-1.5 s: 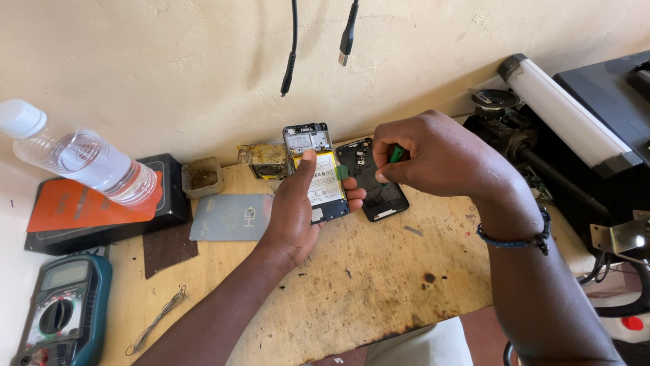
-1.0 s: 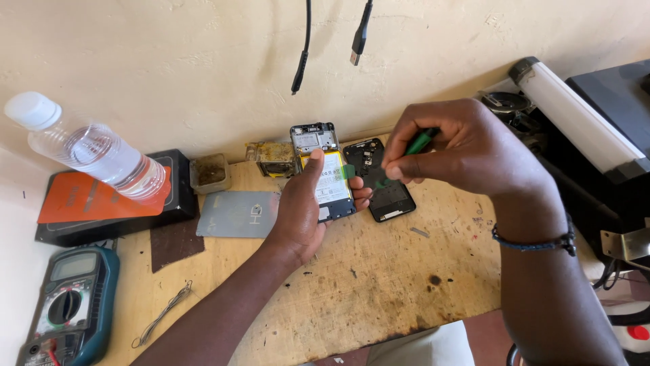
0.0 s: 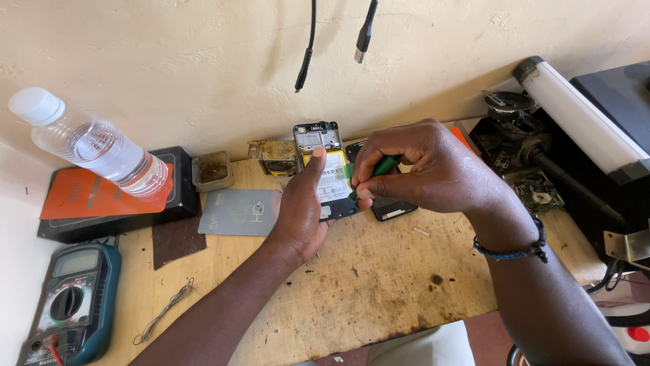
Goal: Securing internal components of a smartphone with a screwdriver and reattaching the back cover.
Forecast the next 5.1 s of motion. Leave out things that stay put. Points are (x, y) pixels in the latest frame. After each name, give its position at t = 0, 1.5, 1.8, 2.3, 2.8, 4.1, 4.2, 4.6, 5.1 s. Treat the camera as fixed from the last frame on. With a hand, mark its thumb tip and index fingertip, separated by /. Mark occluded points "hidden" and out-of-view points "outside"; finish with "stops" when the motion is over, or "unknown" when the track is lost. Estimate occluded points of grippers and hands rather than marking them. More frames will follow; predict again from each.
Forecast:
green and black screwdriver: (376, 174) (351, 195) (343, 207) (355, 189) hidden (411, 153) (416, 152) (399, 162) (393, 163)
left hand: (318, 151)/(346, 162) (317, 148)/(328, 155) (317, 150)/(335, 159) (317, 148)/(335, 156) (316, 151)/(326, 160) (321, 153)/(353, 172) stops
right hand: (353, 187)/(361, 189) (335, 210)/(338, 180) (327, 221)/(332, 191) (327, 193)/(348, 181) (339, 202)/(357, 210) (406, 155)/(402, 145) (412, 146)/(411, 135) (382, 167)/(386, 155) (376, 170)/(378, 158)

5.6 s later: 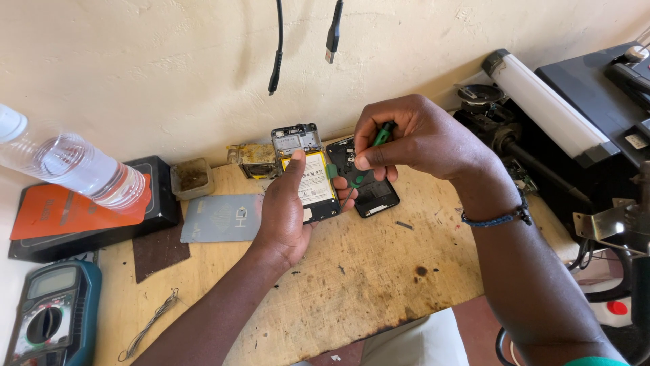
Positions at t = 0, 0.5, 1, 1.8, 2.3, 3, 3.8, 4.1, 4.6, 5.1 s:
green and black screwdriver: (370, 159) (369, 159) (369, 162) (369, 162) (370, 161) (375, 164) (371, 167) (355, 168) (353, 188) (341, 184)
left hand: (300, 153)/(333, 170) (299, 153)/(333, 170) (300, 152)/(332, 170) (299, 152)/(333, 169) (300, 152)/(332, 169) (296, 151)/(328, 168) (296, 153)/(327, 169) (298, 152)/(324, 169) (294, 154)/(318, 167) (297, 152)/(326, 164)
right hand: (352, 167)/(356, 154) (353, 168)/(356, 154) (360, 176)/(359, 162) (360, 175)/(359, 161) (361, 174)/(360, 160) (367, 180)/(373, 171) (358, 180)/(357, 176) (335, 180)/(337, 179) (344, 206)/(336, 188) (324, 179)/(350, 187)

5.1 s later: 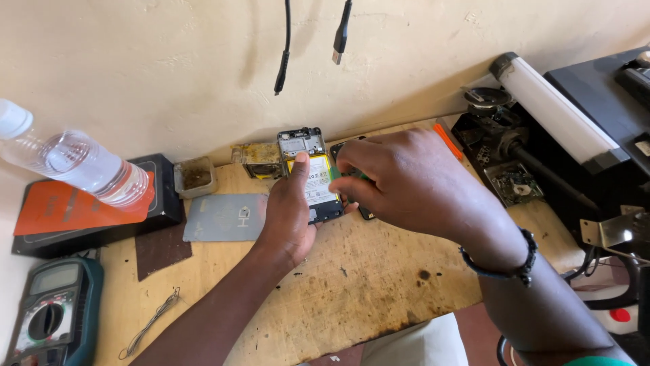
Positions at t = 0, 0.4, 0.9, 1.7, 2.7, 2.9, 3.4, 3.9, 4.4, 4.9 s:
opened smartphone with yellow-edged battery: (312, 176) (310, 176) (310, 177) (311, 177) (295, 161) (291, 162) (300, 172) (306, 180) (306, 190) (305, 195)
green and black screwdriver: (346, 187) (357, 191) (360, 186) (361, 186) hidden hidden hidden hidden (380, 142) hidden
left hand: (302, 153)/(331, 166) (299, 154)/(327, 172) (292, 156)/(333, 162) (291, 156)/(329, 163) (314, 154)/(307, 136) (308, 153)/(302, 138) (312, 161)/(302, 149) (319, 174)/(290, 123) (286, 139)/(316, 148) (323, 153)/(324, 152)
right hand: (329, 182)/(356, 191) (362, 200)/(342, 193) (343, 208)/(343, 184) (358, 195)/(348, 189) (377, 126)/(366, 129) (366, 145)/(359, 142) (342, 167)/(342, 162) (340, 171)/(348, 168) (350, 139)/(349, 134) (339, 140)/(339, 138)

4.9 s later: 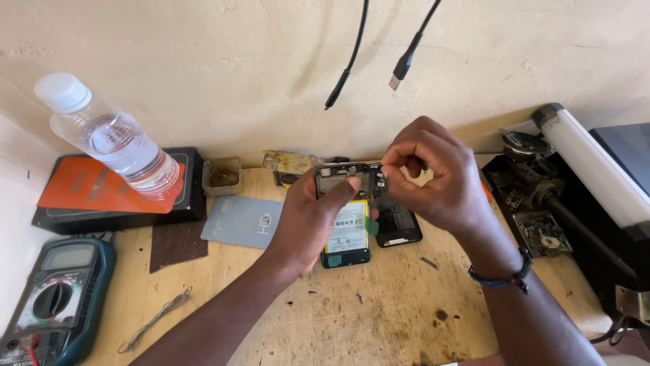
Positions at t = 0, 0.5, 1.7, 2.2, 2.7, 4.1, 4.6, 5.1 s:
opened smartphone with yellow-edged battery: (344, 215) (345, 221) (346, 230) (345, 230) (344, 227) (346, 233) stops
left hand: (372, 175)/(369, 173) (363, 189)/(363, 184) (352, 187)/(365, 194) (350, 184)/(364, 190) (356, 184)/(375, 180) (358, 185)/(367, 197) (357, 186)/(364, 198) (361, 185)/(374, 190)
right hand: (383, 163)/(386, 162) (364, 167)/(365, 172) (371, 172)/(367, 170) (366, 172)/(364, 183) (362, 170)/(363, 176) (364, 177)/(361, 174) stops

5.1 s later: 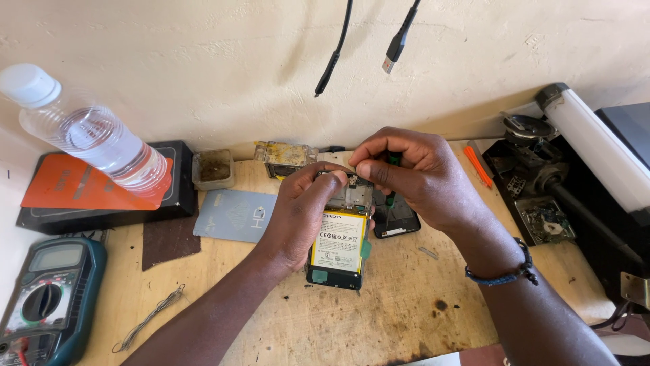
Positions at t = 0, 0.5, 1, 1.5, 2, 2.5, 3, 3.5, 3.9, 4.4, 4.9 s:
opened smartphone with yellow-edged battery: (340, 230) (341, 232) (338, 224) (305, 195) (313, 197) (317, 204) stops
green and black screwdriver: (392, 185) (391, 185) (395, 175) (367, 205) (352, 212) stops
tiny black phone component: hidden hidden (357, 161) hidden hidden hidden hidden (320, 154) stops
left hand: (352, 178)/(367, 182) (351, 180)/(365, 184) (343, 171)/(358, 179) (300, 148)/(312, 155) (307, 150)/(315, 162) (316, 151)/(325, 164) (309, 155)/(320, 163) (314, 154)/(325, 164) (312, 154)/(325, 165) (306, 159)/(317, 177) (300, 154)/(328, 149)
right hand: (357, 170)/(354, 164) (357, 171)/(353, 164) (361, 159)/(354, 153) (354, 170)/(347, 163) (343, 139)/(338, 141) (313, 140)/(319, 148) (322, 144)/(316, 150) (322, 147)/(319, 147) (324, 147)/(320, 148) (322, 141)/(320, 150) (315, 141)/(320, 146)

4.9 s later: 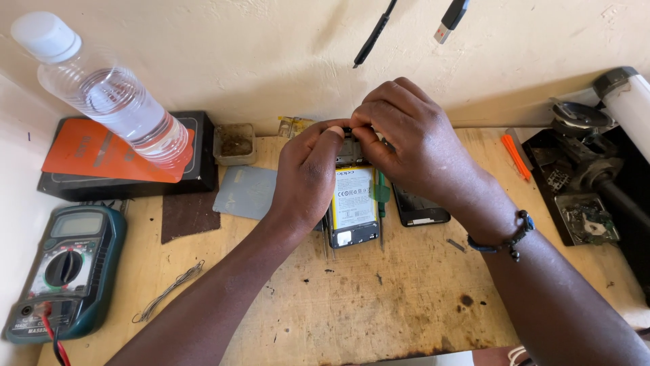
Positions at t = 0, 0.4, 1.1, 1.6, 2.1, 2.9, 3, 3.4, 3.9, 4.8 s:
tiny black phone component: (353, 131) (352, 130) hidden hidden hidden hidden hidden (384, 119) hidden hidden
left hand: (335, 132)/(364, 129) (337, 132)/(362, 129) (348, 133)/(362, 137) (356, 136)/(367, 131) (367, 139)/(382, 129) (358, 136)/(372, 131) (361, 135)/(372, 131) (359, 137)/(375, 131) stops
right hand: (354, 118)/(358, 124) (362, 114)/(358, 122) (367, 115)/(359, 124) (378, 115)/(364, 120) (386, 117)/(379, 119) (368, 123)/(374, 134) (375, 121)/(376, 129) (391, 108)/(414, 90) (395, 113)/(414, 93) (410, 111)/(403, 102)

